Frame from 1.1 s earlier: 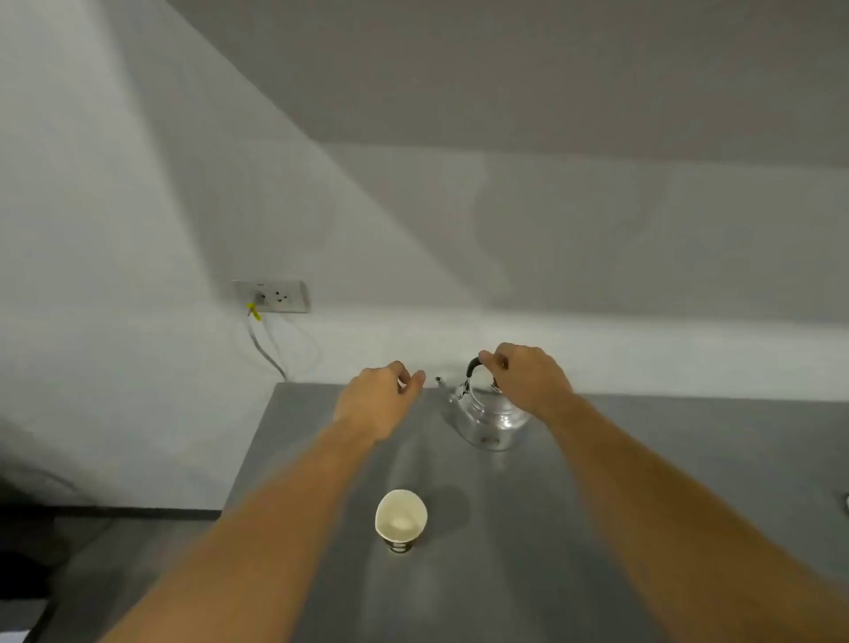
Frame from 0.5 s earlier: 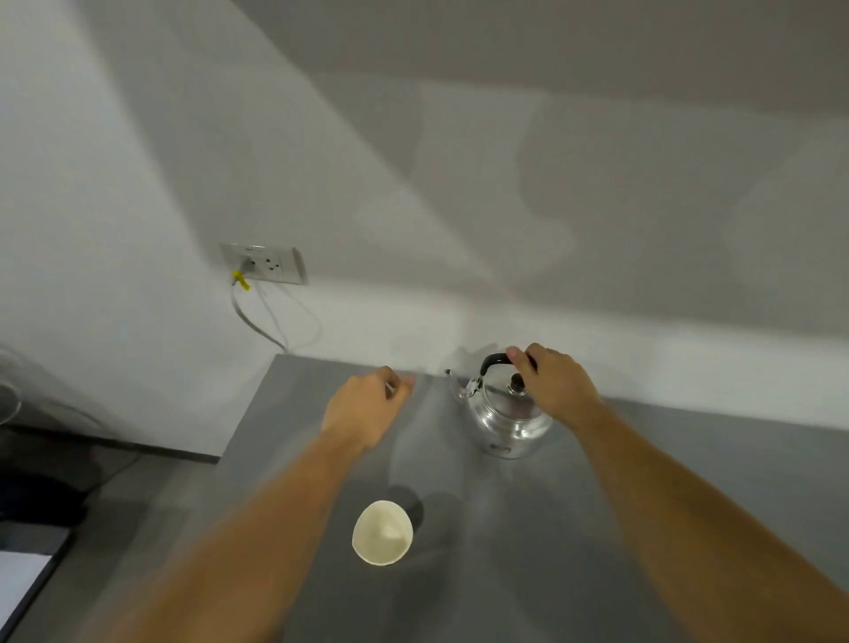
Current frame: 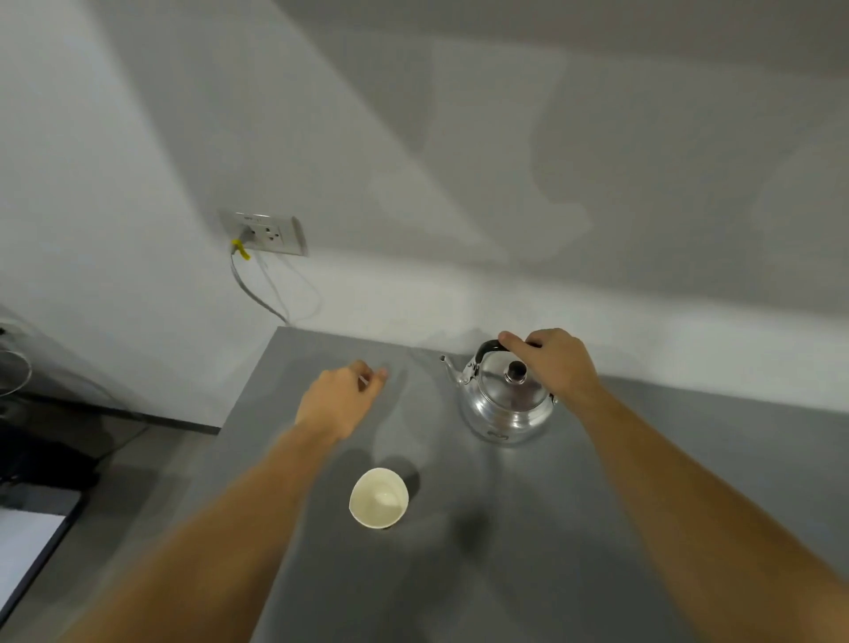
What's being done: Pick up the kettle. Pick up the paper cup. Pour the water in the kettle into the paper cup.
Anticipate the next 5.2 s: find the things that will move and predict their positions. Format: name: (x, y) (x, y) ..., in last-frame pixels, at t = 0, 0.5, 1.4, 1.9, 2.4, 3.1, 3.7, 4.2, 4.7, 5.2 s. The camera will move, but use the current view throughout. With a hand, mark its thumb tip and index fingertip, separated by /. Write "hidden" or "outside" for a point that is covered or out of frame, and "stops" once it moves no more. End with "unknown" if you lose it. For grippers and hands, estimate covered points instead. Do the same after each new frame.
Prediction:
silver metal kettle: (505, 398) (500, 471) (478, 518) (483, 502) (488, 488) (487, 483) (490, 482) (489, 481) (489, 478) (489, 495)
paper cup: (379, 499) (379, 499) (377, 502) (377, 504) (374, 505) (371, 508) (368, 511) (366, 515) (362, 518) (360, 521)
left hand: (383, 367)/(371, 379) (344, 462)/(340, 469) (399, 542)/(389, 482) stops
right hand: (502, 332)/(533, 368) (486, 397)/(520, 433) (420, 454)/(465, 472) (399, 455)/(446, 465) (391, 459)/(433, 467) (389, 458)/(429, 468) (389, 457)/(427, 463) (388, 459)/(427, 471) (384, 457)/(422, 462) (399, 456)/(440, 471)

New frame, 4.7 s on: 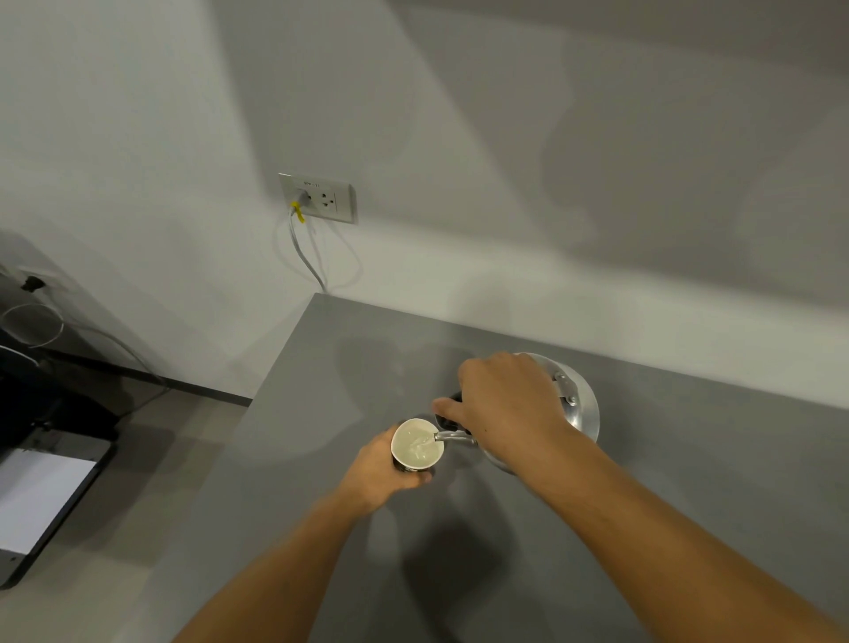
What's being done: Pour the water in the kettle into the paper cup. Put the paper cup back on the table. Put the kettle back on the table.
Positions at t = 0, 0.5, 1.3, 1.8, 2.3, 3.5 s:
silver metal kettle: (535, 415) (534, 430) (528, 476) (578, 490) (587, 450) (571, 360)
paper cup: (417, 447) (418, 447) (422, 456) (460, 456) (460, 456) hidden
left hand: (433, 481)/(425, 433) (433, 479)/(425, 432) (432, 481)/(421, 453) (432, 485)/(424, 493) (500, 471)/(481, 485) (516, 372)/(499, 384)
right hand: (440, 394)/(475, 399) (452, 394)/(490, 408) (525, 417)/(573, 450) (587, 425)/(638, 464) (595, 386)/(636, 422) (583, 299)/(590, 313)

